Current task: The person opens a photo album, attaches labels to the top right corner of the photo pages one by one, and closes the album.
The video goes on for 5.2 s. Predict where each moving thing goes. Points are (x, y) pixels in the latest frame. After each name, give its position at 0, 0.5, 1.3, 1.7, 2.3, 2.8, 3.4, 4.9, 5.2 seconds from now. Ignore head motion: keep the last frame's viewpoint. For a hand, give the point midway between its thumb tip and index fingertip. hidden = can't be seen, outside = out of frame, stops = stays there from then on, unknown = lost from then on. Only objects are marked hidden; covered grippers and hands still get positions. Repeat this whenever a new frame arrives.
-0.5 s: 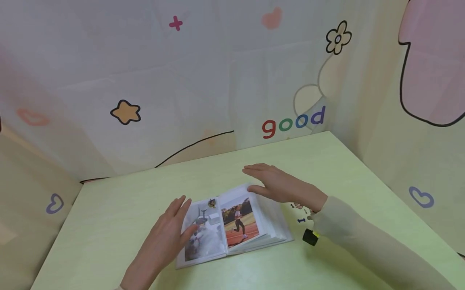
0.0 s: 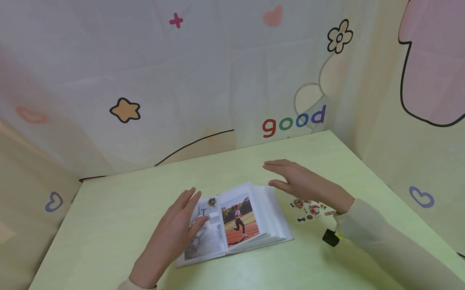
left hand: (209, 201) (226, 200) (263, 202) (277, 202) (290, 203) stops
right hand: (267, 174) (280, 176) (292, 188) (294, 194) (294, 197) (294, 200) (295, 199) (299, 200) (302, 202)

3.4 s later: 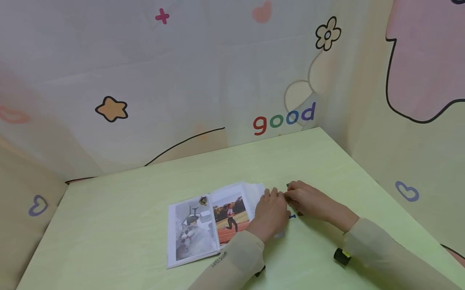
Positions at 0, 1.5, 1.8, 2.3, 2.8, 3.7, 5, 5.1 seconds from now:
round red cartoon sticker: hidden hidden (293, 202) (300, 205) (302, 207) (302, 207) (280, 193) (277, 193)
left hand: (283, 202) (283, 201) (283, 202) (283, 201) (284, 203) (282, 198) (234, 198) (234, 199)
right hand: (286, 196) (290, 197) (292, 199) (299, 199) (300, 201) (302, 200) (280, 188) (277, 188)

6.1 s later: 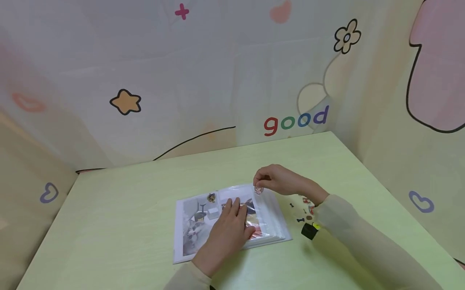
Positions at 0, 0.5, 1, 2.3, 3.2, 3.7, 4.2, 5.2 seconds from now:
round red cartoon sticker: (259, 189) (252, 188) (249, 188) stops
right hand: (257, 184) (251, 184) (248, 183) (247, 185) (251, 182) (251, 199) (250, 200) (252, 188)

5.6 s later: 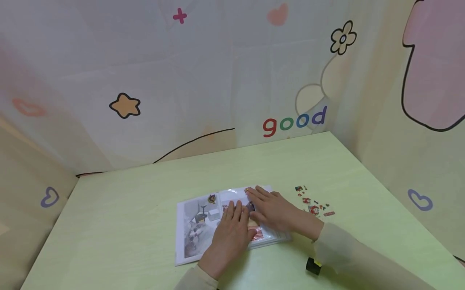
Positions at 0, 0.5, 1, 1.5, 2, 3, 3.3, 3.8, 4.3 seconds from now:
right hand: (250, 199) (250, 196) (251, 191) (252, 192) (252, 195) (252, 185) (253, 185) (252, 181) (253, 178)

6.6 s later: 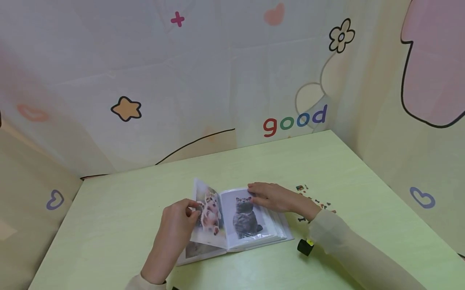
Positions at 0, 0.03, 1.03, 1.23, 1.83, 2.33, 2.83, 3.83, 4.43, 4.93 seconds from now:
left hand: (204, 205) (203, 206) (196, 221) (197, 223) (196, 225) (196, 224) (197, 222) (229, 203) (258, 199) (279, 200)
right hand: (251, 192) (251, 192) (253, 195) (252, 195) (252, 196) (251, 195) (257, 192) (290, 190) (307, 190) (313, 195)

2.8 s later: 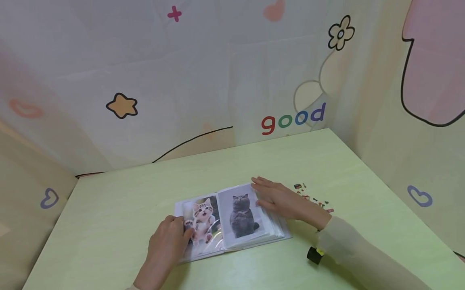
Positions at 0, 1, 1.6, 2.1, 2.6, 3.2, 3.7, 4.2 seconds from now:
left hand: (194, 221) (227, 202) (256, 197) (277, 199) (292, 198) stops
right hand: (255, 191) (289, 189) (305, 189) (311, 193) (307, 195) stops

